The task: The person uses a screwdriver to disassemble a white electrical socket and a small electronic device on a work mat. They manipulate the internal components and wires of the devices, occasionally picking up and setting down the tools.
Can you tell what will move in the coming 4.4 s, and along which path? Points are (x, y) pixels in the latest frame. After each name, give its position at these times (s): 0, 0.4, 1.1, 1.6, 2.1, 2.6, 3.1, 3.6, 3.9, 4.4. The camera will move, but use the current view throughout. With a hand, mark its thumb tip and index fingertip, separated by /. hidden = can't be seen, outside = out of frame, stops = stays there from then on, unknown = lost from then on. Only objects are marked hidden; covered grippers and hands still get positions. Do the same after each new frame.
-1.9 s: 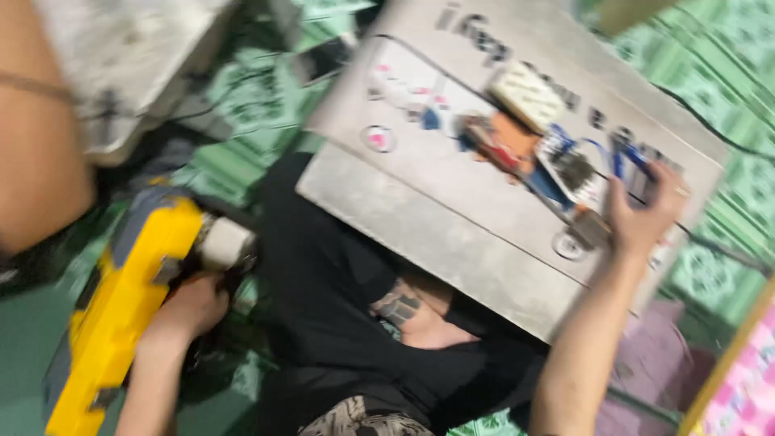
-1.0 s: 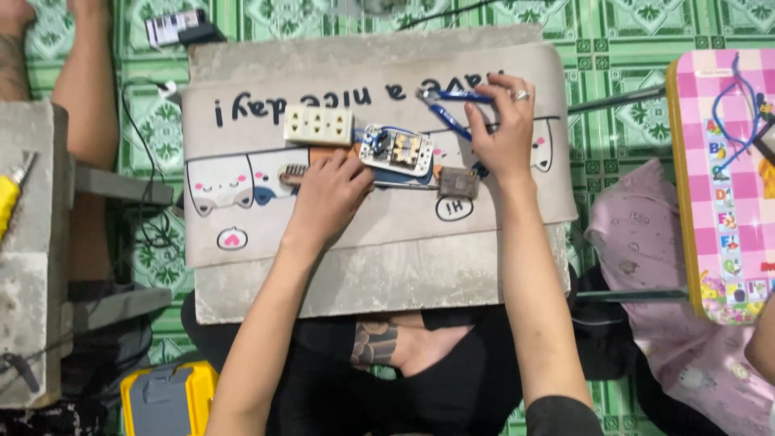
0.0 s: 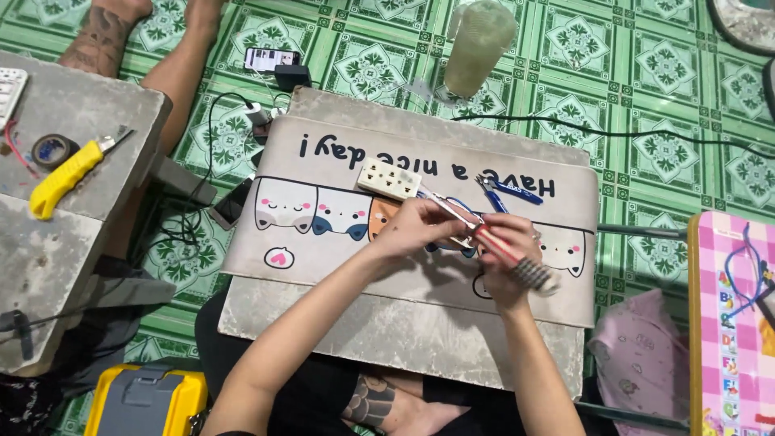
stars-and-stripes screwdriver: (487, 235) (529, 219) (501, 176) (480, 186) (485, 180) (480, 188) (475, 206) (487, 194) (493, 194) (473, 201)
cream socket cover: (389, 179) (401, 187) (425, 220) (426, 226) (430, 225) (429, 224) (429, 231) stops
open white device with blue wires: (454, 236) (454, 236) (484, 239) (478, 230) stops
left hand: (474, 231)/(472, 222) (410, 209)/(412, 174) (445, 238)/(443, 195) (443, 234)/(440, 207) (441, 235)/(438, 211) (442, 236)/(439, 210) (442, 242)/(437, 218) stops
right hand: (481, 259)/(479, 240) (566, 218)/(538, 204) (487, 169)/(492, 158) (449, 179)/(465, 169) (447, 178)/(478, 159) (450, 189)/(498, 143) (480, 198)/(489, 174) (504, 167)/(498, 147) (513, 156)/(525, 145) (486, 186)/(502, 168)

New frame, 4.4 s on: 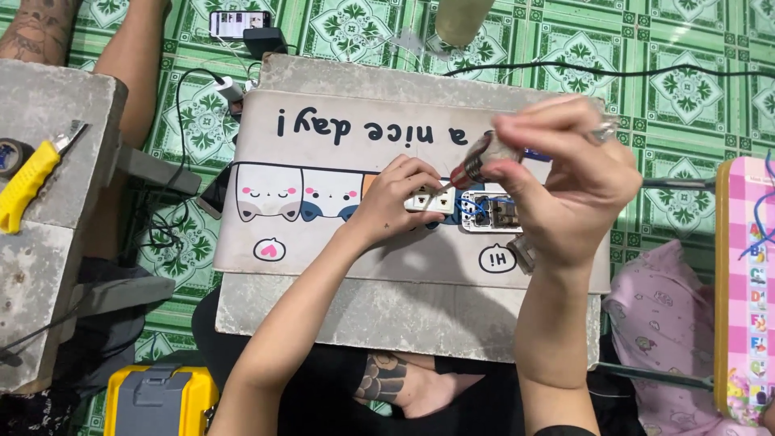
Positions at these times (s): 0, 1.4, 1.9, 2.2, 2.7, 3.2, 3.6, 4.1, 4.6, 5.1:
stars-and-stripes screwdriver: (475, 165) (471, 147) (487, 146) (495, 161) (495, 156) (463, 144) (492, 163) (474, 135) (474, 143) (500, 140)
left hand: (446, 217)/(441, 191) (447, 196)/(441, 187) (445, 192)/(445, 172) (452, 199)/(437, 192) (445, 194)/(454, 172) (443, 195)/(437, 191) (440, 200)/(447, 189) (443, 191)/(435, 185) (441, 206)/(437, 174) (434, 194)/(444, 174)
right hand: (486, 162)/(505, 138) (481, 140)/(494, 137) (472, 138)/(488, 106) (464, 150)/(485, 117) (472, 140)/(485, 108) (454, 155)/(476, 111) (448, 152)/(486, 105) (444, 147)/(495, 87) (446, 150)/(488, 87) (465, 140)/(524, 80)

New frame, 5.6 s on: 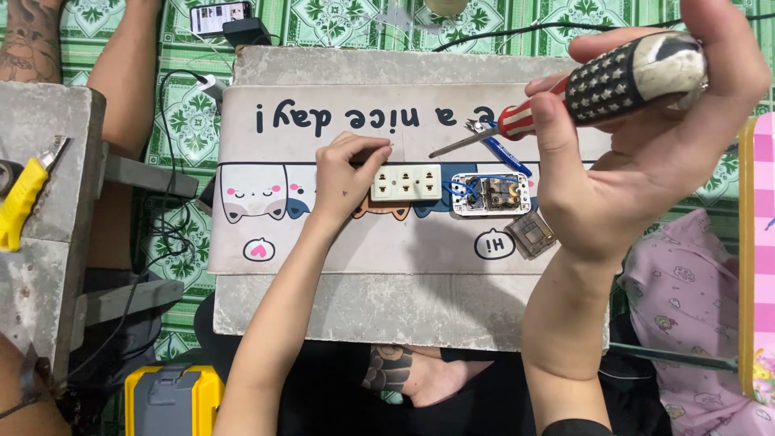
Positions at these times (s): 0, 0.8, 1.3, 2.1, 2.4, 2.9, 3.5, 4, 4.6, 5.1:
stars-and-stripes screwdriver: (533, 115) (540, 110) (529, 112) (398, 153) (387, 181) (370, 175) (371, 190) (372, 189) (371, 171) (408, 191)
cream socket cover: (406, 183) (417, 205) (412, 200) (404, 203) (393, 206) (401, 203) (400, 203) (405, 205) (404, 205) (397, 209)
left hand: (388, 150)/(390, 145) (450, 171)/(446, 172) (411, 239)/(419, 172) (390, 227)/(391, 204) (393, 227)/(392, 205) (394, 229)/(395, 195) (394, 226)/(391, 204) (397, 228)/(395, 202) (396, 226)/(395, 200) (404, 232)/(409, 195)
right hand: (548, 74)/(686, 8) (549, 66)/(700, 4) (546, 63)/outside (377, 172)/(392, 111) (373, 201)/(372, 160) (366, 159)/(371, 125) (356, 206)/(385, 160) (403, 180)/(377, 143) (361, 177)/(368, 131) (366, 189)/(380, 153)

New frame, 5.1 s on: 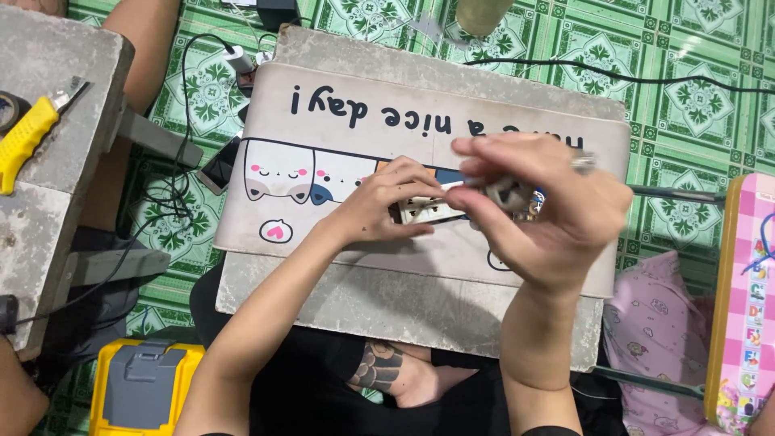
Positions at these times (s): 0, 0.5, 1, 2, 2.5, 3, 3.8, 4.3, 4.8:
stars-and-stripes screwdriver: (496, 190) (473, 159) (481, 161) (497, 188) (472, 151) (502, 168) (705, 203) (749, 217) (734, 218)
cream socket cover: (430, 210) (422, 210) (423, 216) (420, 210) (441, 200) (405, 213) (428, 201) (418, 206) (421, 194)
left hand: (434, 233)/(445, 197) (437, 207)/(442, 181) (438, 204)/(438, 198) (438, 202)/(440, 205) (436, 191)/(429, 194) (419, 209)/(430, 195) (470, 166)/(478, 168) (465, 174)/(468, 184) (477, 216)/(460, 165)
right hand: (448, 183)/(480, 151) (446, 154)/(459, 141) (451, 159)/(463, 142) (434, 168)/(463, 137) (428, 167)/(476, 109) (438, 154)/(490, 93) (734, 169)/outside (769, 177)/outside (768, 171)/outside

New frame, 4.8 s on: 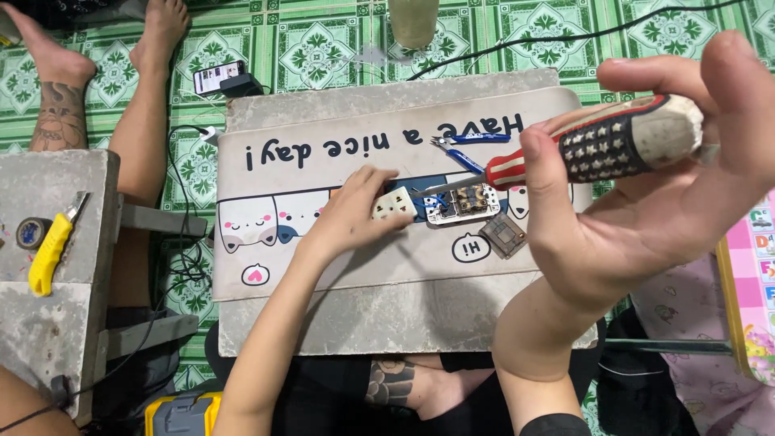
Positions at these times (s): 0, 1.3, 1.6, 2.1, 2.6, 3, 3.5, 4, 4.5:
stars-and-stripes screwdriver: (515, 166) (533, 138) (524, 139) (547, 179) (480, 320) (456, 331) (439, 323) stops
cream socket cover: (390, 207) (344, 188) (337, 192) stops
left hand: (414, 216)/(396, 173) (360, 203)/(330, 171) (388, 245)/(370, 207) (392, 240)/(386, 207) (392, 244)/(389, 210) (394, 243)/(391, 211) stops
right hand: (545, 114)/(727, 52) (577, 136)/(587, 141) (565, 136)/(569, 144) (577, 184)/(540, 198) (488, 334)/(482, 310) (458, 338)/(451, 297) (437, 322)/(432, 291) (432, 318)/(426, 290) (450, 336)/(426, 305)

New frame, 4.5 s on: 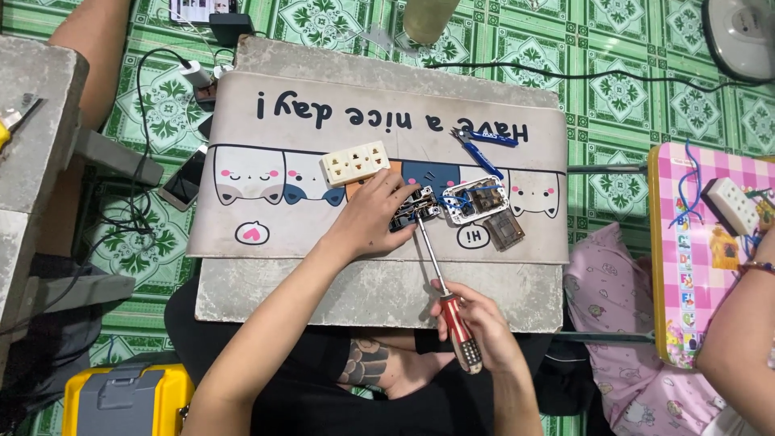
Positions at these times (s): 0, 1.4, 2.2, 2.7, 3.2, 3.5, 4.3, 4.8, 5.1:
stars-and-stripes screwdriver: (448, 300) (457, 292) (465, 288) (465, 286) (473, 281) stops
right hand: (457, 313)/(433, 284) (478, 311)/(459, 298) (511, 317)/(513, 283) (500, 309)/(503, 287) (497, 313)/(517, 287) (517, 304)/(510, 280) (522, 308)/(510, 283) (511, 305)/(514, 284) (524, 310)/(512, 281)

